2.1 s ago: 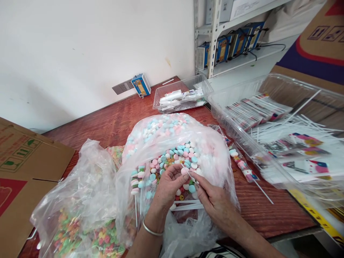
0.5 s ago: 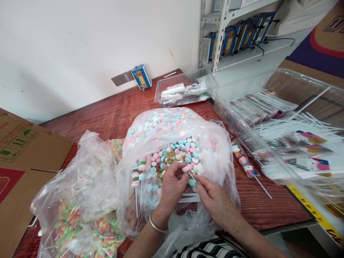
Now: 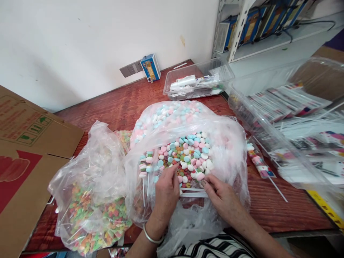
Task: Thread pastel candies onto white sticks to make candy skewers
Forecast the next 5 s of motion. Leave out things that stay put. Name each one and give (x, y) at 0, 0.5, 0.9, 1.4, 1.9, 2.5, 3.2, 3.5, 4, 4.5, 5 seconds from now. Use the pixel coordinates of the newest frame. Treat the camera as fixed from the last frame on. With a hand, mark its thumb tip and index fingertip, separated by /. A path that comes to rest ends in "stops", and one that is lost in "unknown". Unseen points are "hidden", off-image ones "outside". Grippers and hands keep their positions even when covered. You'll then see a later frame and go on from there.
white skewer stick: (203, 179) (195, 185) (193, 187) (195, 185) (194, 185) (195, 183) (197, 181) (202, 176) (199, 180) (205, 179) (204, 178)
pink and white candy: (200, 176) (191, 183) (190, 183) (192, 181) (191, 182) (191, 177) (195, 179) (201, 174) (197, 176) (203, 176) (202, 174)
green gummy ring: hidden hidden hidden hidden (181, 170) (186, 171) (191, 175) (198, 169) (194, 172) (200, 171) (200, 169)
left hand: (176, 176)/(180, 165) (173, 169)/(176, 168) (180, 173)/(180, 173) (175, 171)/(178, 168) (180, 168)/(180, 168) (183, 169)/(180, 169) (190, 172)/(192, 169) (169, 164)/(172, 160) (169, 162)/(171, 160) (182, 154)/(181, 152) (185, 147)/(188, 147)
right hand: (204, 182)/(202, 188) (196, 187)/(199, 197) (195, 188)/(197, 198) (196, 186)/(198, 195) (196, 187)/(197, 196) (196, 189)/(191, 187) (197, 184)/(193, 191) (204, 181)/(205, 191) (201, 186)/(201, 195) (206, 186)/(205, 194) (207, 185)/(204, 192)

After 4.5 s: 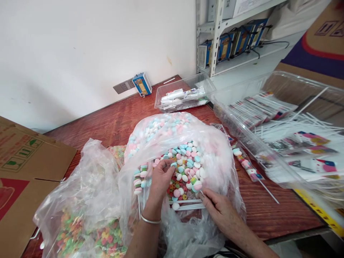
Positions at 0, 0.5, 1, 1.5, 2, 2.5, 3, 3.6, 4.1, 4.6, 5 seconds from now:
white skewer stick: (200, 188) (199, 187) (198, 187) (211, 177) (201, 184) (196, 184) (199, 186) (195, 191) (195, 199) (198, 202) (197, 200)
pink and white candy: (197, 186) (197, 183) (196, 183) (206, 168) (196, 171) (189, 175) (192, 174) (191, 187) (191, 195) (192, 197) (191, 194)
green gummy ring: (195, 181) (194, 179) (193, 178) (203, 162) hidden hidden hidden (187, 182) (187, 188) stops
blue and pink candy: hidden hidden hidden (189, 163) (188, 184) (183, 183) (185, 182) (176, 178) (176, 177) (180, 178) (182, 180)
left hand: (175, 165)/(174, 162) (178, 157)/(181, 157) (180, 159)/(180, 155) (190, 165)/(185, 157) (191, 189)/(188, 179) (185, 183)/(182, 179) (186, 185)/(184, 177) (177, 178)/(175, 176) (177, 179)/(175, 176) (182, 182)/(178, 177) (184, 183)/(181, 179)
right hand: (201, 196)/(201, 205) (202, 194)/(200, 202) (201, 193)/(199, 201) (204, 180)/(198, 176) (190, 185)/(189, 179) (192, 187)/(187, 183) (194, 188)/(190, 178) (197, 197)/(194, 203) (197, 203)/(196, 214) (199, 203)/(196, 212) (197, 201)/(193, 206)

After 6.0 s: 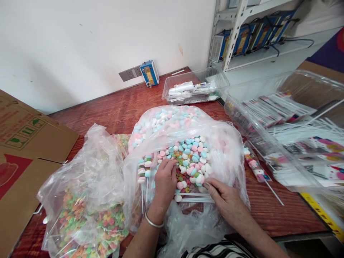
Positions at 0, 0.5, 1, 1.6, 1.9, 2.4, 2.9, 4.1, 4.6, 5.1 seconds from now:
white skewer stick: (202, 182) (199, 180) (200, 181) (202, 185) (202, 186) (203, 179) (200, 183) (208, 191) (196, 185) (197, 181)
pink and white candy: (200, 180) (196, 177) (198, 178) (200, 183) (200, 184) (202, 177) (198, 181) (207, 188) (195, 182) (195, 179)
green gummy ring: (197, 175) (193, 173) (194, 174) (197, 179) (198, 181) (199, 173) (195, 176) (204, 185) (192, 178) (192, 175)
blue and pink candy: (192, 171) (190, 170) (190, 170) (194, 176) (195, 178) (197, 169) (192, 172) (203, 181) (190, 175) (191, 171)
orange gummy ring: hidden (181, 164) (183, 165) (191, 172) (192, 175) hidden hidden hidden hidden hidden
left hand: (175, 166)/(180, 162) (180, 163)/(181, 163) (185, 164)/(184, 165) (189, 175)/(193, 172) (191, 180)/(196, 177) (178, 161)/(184, 160) (184, 166)/(183, 167) (197, 169)/(204, 177) (170, 169)/(174, 165) (170, 169)/(174, 166)
right hand: (206, 185)/(204, 192) (206, 187)/(200, 189) (208, 188)/(201, 190) (208, 191)/(198, 190) (205, 189)/(197, 190) (206, 183)/(208, 194) (204, 187)/(201, 195) (209, 196)/(202, 190) (195, 187)/(197, 200) (201, 189)/(194, 190)

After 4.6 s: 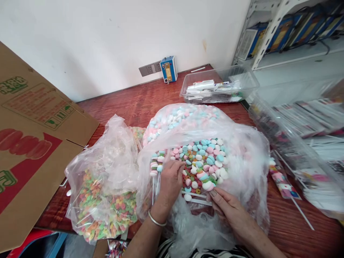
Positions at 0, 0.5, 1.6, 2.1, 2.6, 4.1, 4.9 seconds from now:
white skewer stick: (210, 188) (211, 184) (222, 191) (223, 190) (220, 188) (219, 188) (222, 179)
pink and white candy: (208, 185) (208, 181) (222, 188) (224, 186) (221, 186) (221, 184) (219, 169)
green gummy ring: (205, 180) (206, 177) (219, 183) (219, 181) (216, 180) (215, 179) (215, 163)
blue and pink candy: (203, 176) (204, 173) (217, 179) (218, 177) (215, 176) (215, 174) (215, 157)
left hand: (183, 167)/(187, 164) (183, 167)/(187, 165) (200, 172)/(200, 167) (189, 187)/(192, 188) (177, 186)/(180, 181) (182, 166)/(189, 158) (214, 181)/(209, 172)
right hand: (209, 190)/(208, 203) (215, 193)/(206, 192) (222, 197)/(214, 196) (223, 195)/(218, 201) (221, 196)/(219, 205) (222, 194)/(221, 204) (213, 177)/(211, 174)

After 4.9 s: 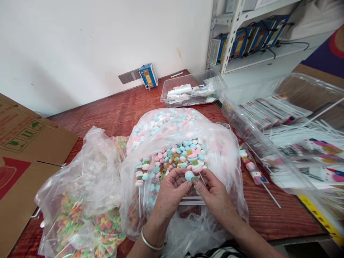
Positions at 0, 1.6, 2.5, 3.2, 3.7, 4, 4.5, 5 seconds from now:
white skewer stick: (201, 178) (196, 190) (134, 176) (133, 196) stops
pink and white candy: (197, 168) (194, 188) hidden (133, 186) stops
green gummy ring: (195, 163) (191, 183) hidden hidden hidden hidden hidden hidden
blue and pink candy: (192, 158) (189, 178) hidden (133, 178) stops
blue and pink candy: (189, 176) (183, 169) (133, 165) (134, 170) stops
white skewer stick: hidden hidden hidden (192, 192) (187, 189) (183, 191) (183, 185) (204, 185)
left hand: (193, 181)/(190, 172) (186, 175)/(185, 169) (139, 166)/(136, 159) (171, 186)/(173, 183) (179, 182)/(182, 183) (171, 184)/(171, 178) (181, 190)/(188, 185) (178, 176)/(179, 176)
right hand: (193, 177)/(192, 174) (199, 194)/(198, 206) (188, 186)/(184, 187) (206, 196)/(203, 198) (202, 198)/(195, 200) (208, 193)/(203, 192) (216, 190)/(226, 170) (213, 192)/(206, 189)

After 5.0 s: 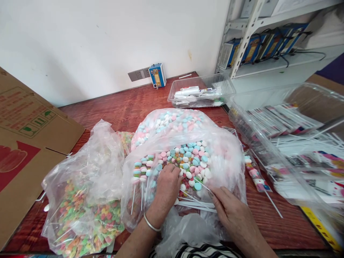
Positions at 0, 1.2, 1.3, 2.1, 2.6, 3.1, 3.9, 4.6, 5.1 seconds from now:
white skewer stick: (205, 187) (213, 181) (212, 180) (198, 185) (199, 186) (202, 187) (196, 187) (201, 189) (200, 190)
white and blue candy: hidden (188, 165) (196, 174) (188, 169) (193, 175) (198, 181) (191, 181) (198, 186) (198, 186)
left hand: (180, 175)/(181, 176) (193, 167)/(187, 163) (200, 177)/(196, 171) (194, 173)/(189, 166) (197, 180)/(197, 174) (176, 177)/(181, 166) (188, 176)/(184, 176) (173, 166)/(178, 164) (176, 156)/(179, 153)
right hand: (215, 194)/(207, 191) (205, 181)/(200, 173) (202, 177)/(197, 169) (202, 193)/(194, 196) (202, 190)/(199, 200) (201, 187)/(202, 198) (200, 190)/(196, 196) (202, 191)/(200, 200) (200, 193)/(199, 202)

